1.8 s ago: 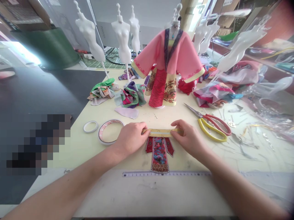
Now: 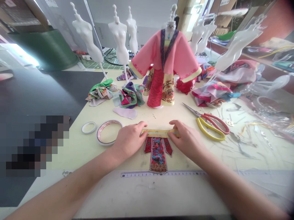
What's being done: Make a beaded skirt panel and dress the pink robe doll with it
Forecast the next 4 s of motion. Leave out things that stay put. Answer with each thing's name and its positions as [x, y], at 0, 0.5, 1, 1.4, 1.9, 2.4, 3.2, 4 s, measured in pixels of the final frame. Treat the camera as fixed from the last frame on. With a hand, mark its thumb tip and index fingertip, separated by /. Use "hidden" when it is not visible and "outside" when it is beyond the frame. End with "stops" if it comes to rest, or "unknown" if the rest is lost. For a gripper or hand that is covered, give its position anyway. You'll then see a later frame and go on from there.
beaded skirt panel with yellow waistband: [158, 149] [158, 149] [158, 149] [158, 149] [158, 149] [157, 149] [151, 143] [151, 143]
left hand: [145, 131]/[146, 127] [144, 131]/[147, 123] [145, 140]/[159, 136] [146, 145]/[161, 137] [136, 151]/[140, 151] [143, 153]/[144, 157] [134, 157]/[141, 153] [135, 160]/[142, 151]
right hand: [172, 132]/[170, 125] [173, 131]/[170, 124] [174, 129]/[170, 122] [167, 144]/[156, 140] [170, 139]/[162, 134] [169, 140]/[162, 136] [156, 162]/[147, 158] [156, 159]/[148, 154]

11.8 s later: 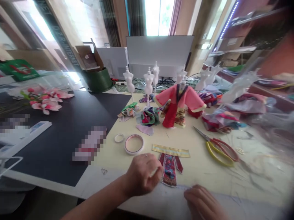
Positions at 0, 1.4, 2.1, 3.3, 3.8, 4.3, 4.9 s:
pink robe doll: [178, 104] [177, 104] [179, 111] [181, 115] stops
left hand: [159, 168]/[160, 172] [174, 112]/[173, 112] [174, 120]/[171, 121] [158, 122]/[158, 126] [174, 97]/[174, 96] [173, 95]/[174, 96] [174, 121]/[177, 116]

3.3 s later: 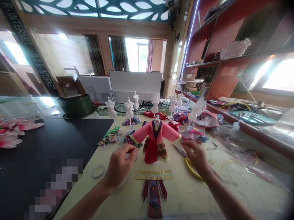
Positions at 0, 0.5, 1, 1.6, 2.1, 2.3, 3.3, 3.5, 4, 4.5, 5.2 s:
left hand: [137, 148]/[137, 151] [148, 125]/[149, 123] [147, 123]/[148, 123] [151, 145]/[153, 140] [151, 142]/[154, 138] [152, 142]/[154, 140] [144, 148]/[143, 144] [141, 143]/[143, 143] [143, 144]/[144, 143] [141, 168]/[142, 174] [139, 172]/[142, 176]
right hand: [182, 144]/[180, 143] [168, 126]/[166, 125] [168, 123]/[166, 125] [162, 144]/[159, 140] [163, 141]/[158, 142] [162, 141]/[158, 141] [165, 152]/[165, 147] [167, 149]/[166, 149] [166, 150]/[165, 151] [169, 167]/[169, 171] [169, 172]/[170, 176]

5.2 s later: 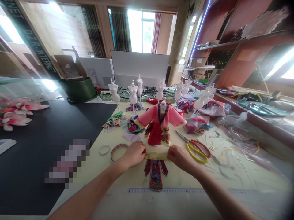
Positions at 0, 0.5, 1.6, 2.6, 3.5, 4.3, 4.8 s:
beaded skirt panel with yellow waistband: [156, 169] [156, 165] [163, 134] [161, 130] [161, 130] [160, 128] [160, 127]
left hand: [142, 152]/[145, 156] [144, 150]/[149, 149] [150, 128]/[149, 128] [149, 120]/[148, 120] [148, 123]/[147, 123] [148, 119]/[147, 119] [150, 117]/[148, 119]
right hand: [171, 154]/[171, 158] [173, 153]/[172, 155] [181, 127]/[181, 128] [177, 122]/[178, 123] [177, 126]/[177, 126] [176, 122]/[177, 124] [176, 121]/[176, 122]

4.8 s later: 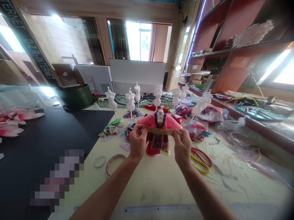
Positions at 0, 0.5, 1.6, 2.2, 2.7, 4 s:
left hand: [147, 127]/[146, 128] [148, 126]/[146, 128] [151, 125]/[149, 126] [153, 126]/[151, 128] [154, 127]/[152, 130] [149, 127]/[148, 129]
right hand: [174, 130]/[175, 131] [174, 129]/[174, 130] [169, 127]/[169, 128] [168, 126]/[167, 124] [165, 127]/[165, 126] [171, 129]/[171, 129]

